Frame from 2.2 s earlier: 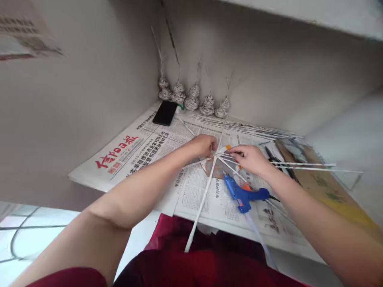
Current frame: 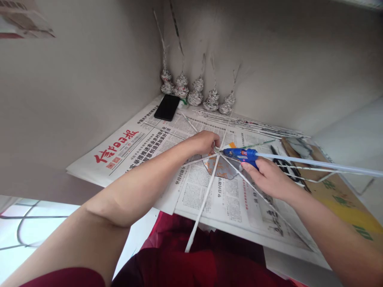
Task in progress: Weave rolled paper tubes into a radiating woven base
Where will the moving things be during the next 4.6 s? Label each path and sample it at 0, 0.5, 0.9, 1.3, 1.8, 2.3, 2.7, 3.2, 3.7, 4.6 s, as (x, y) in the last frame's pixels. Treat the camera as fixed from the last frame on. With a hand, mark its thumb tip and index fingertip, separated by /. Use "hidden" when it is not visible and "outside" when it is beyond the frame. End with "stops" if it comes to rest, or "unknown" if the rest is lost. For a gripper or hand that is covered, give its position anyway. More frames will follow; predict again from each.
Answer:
blue hot glue gun: (244, 155) (248, 159) (243, 190) (239, 192) stops
right hand: (243, 162)/(245, 168) (247, 169)/(246, 169) (254, 193)/(241, 180) (242, 160)/(236, 160) (228, 149)/(223, 147) (230, 151)/(221, 151) (230, 151)/(221, 152) (230, 152)/(220, 153) (232, 152)/(222, 151) (241, 170)/(242, 172)

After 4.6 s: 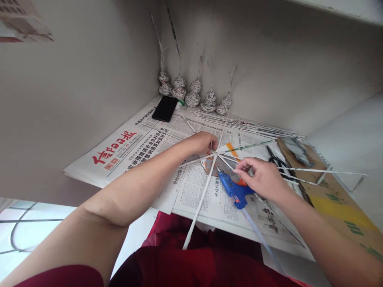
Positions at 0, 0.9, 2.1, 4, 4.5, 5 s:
blue hot glue gun: (235, 191) (235, 191) (235, 191) (233, 166) (236, 163) (236, 164)
right hand: (237, 169)/(239, 171) (251, 179)/(245, 182) (259, 197)/(244, 186) (237, 171)/(233, 169) (237, 167)/(234, 165) (236, 167)/(237, 171)

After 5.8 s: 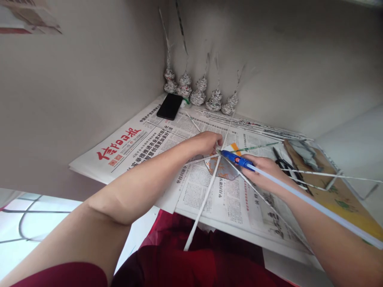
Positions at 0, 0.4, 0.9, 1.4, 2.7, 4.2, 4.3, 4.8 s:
blue hot glue gun: (240, 161) (246, 163) (244, 167) (243, 166) (244, 172) (374, 230) (376, 231) outside
right hand: (241, 166)/(237, 167) (247, 169)/(245, 170) (244, 171)/(244, 175) (243, 169)/(242, 172) (247, 176)/(244, 177) outside/(374, 223) outside (331, 176)/(330, 176)

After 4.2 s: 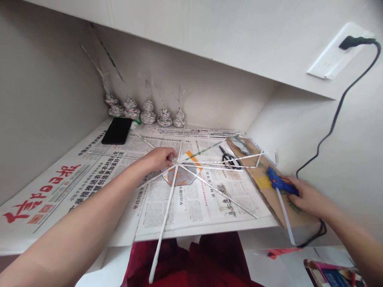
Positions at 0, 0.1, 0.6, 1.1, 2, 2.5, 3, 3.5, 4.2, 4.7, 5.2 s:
left hand: (171, 164)/(176, 159) (171, 164)/(176, 159) (171, 165)/(176, 159) (171, 165)/(176, 159) (196, 165)/(198, 161) (194, 163)/(194, 160) (191, 163)/(190, 160) (192, 165)/(192, 162) (202, 176)/(202, 172) (200, 165)/(198, 168) (203, 171)/(202, 171)
right hand: (291, 191)/(280, 178) (288, 187)/(283, 177) (244, 158)/(246, 158) (221, 162)/(223, 164) (201, 163)/(203, 169) (209, 174)/(211, 185) (221, 252)/(222, 244) (216, 200)/(217, 208) (206, 176)/(201, 175) (205, 181)/(199, 171) (210, 179)/(204, 174)

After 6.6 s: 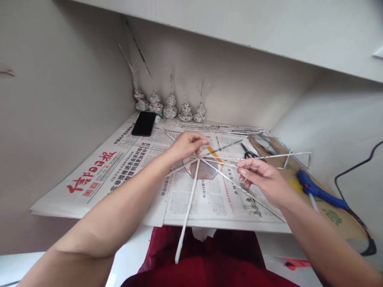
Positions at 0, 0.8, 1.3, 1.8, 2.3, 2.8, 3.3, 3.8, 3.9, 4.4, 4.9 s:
radiating paper tube base: (199, 158) (198, 155) (188, 161) (183, 166) (182, 167) (186, 166) (187, 163) (190, 163) (189, 162) (194, 158) (200, 164)
left hand: (208, 143)/(210, 144) (191, 151)/(192, 151) (181, 159)/(181, 158) (178, 166)/(175, 167) (178, 168)/(175, 170) (183, 167)/(181, 167) (182, 163)/(180, 163) (185, 160)/(184, 161) (185, 160)/(185, 160) (192, 163)/(189, 151) (198, 167)/(191, 146)
right hand: (240, 168)/(238, 169) (232, 180)/(227, 178) (230, 175)/(224, 172) (230, 174)/(224, 161) (237, 175)/(234, 153) (232, 162)/(233, 155) (211, 159)/(205, 159) (218, 161)/(214, 158) (218, 160)/(214, 158) (219, 159)/(217, 152) (213, 162)/(211, 163)

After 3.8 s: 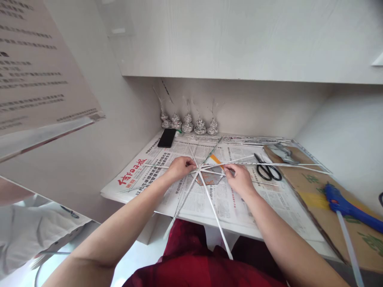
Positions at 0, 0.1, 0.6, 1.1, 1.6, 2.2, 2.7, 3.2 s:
left hand: (196, 167)/(196, 168) (196, 166)/(196, 167) (201, 169)/(200, 159) (206, 172)/(201, 155) (207, 165)/(205, 165) (205, 169)/(205, 163) stops
right hand: (226, 169)/(223, 167) (226, 169)/(223, 167) (227, 168)/(226, 161) (220, 169)/(219, 171) (216, 171)/(218, 171) (221, 170)/(219, 171) (216, 174)/(218, 181) (215, 174)/(218, 177)

